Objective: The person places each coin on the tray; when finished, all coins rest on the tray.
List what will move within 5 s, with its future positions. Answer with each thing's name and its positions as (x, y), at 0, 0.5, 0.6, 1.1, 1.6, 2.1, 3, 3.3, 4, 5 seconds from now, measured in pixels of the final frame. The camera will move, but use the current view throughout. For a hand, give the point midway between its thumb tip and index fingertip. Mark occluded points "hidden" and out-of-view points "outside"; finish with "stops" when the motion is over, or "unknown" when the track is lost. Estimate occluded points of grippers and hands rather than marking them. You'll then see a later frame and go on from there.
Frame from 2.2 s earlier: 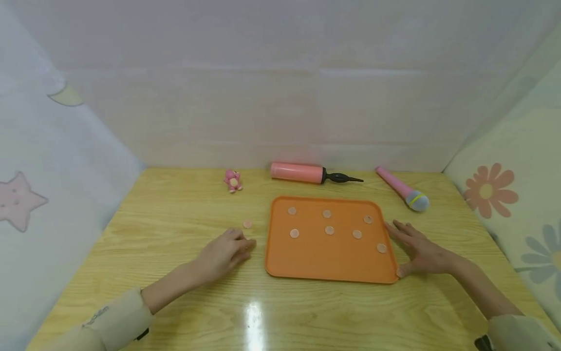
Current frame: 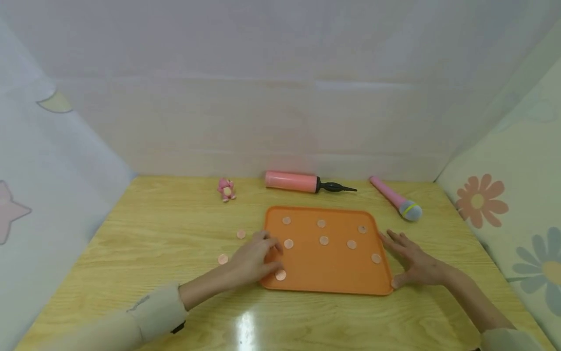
copper coin: (223, 259) (219, 270) (215, 272) (202, 278) (219, 244) (305, 257) (315, 269) stops
copper coin: (241, 233) (241, 233) (241, 233) (241, 233) (241, 233) (241, 233) (241, 233) hidden hidden (256, 223)
left hand: (270, 262) (214, 289) (208, 285) (196, 279) (213, 246) (297, 254) (300, 242) (260, 225) (237, 248) (245, 225)

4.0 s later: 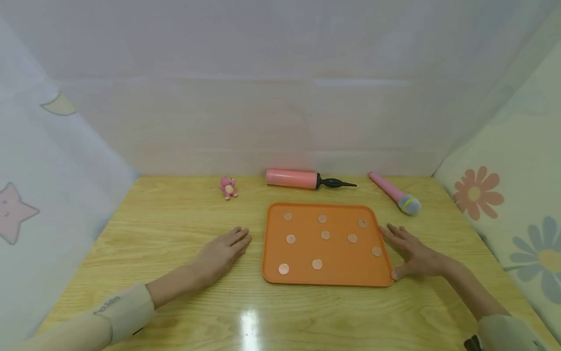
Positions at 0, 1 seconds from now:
left hand: (241, 245) (248, 222)

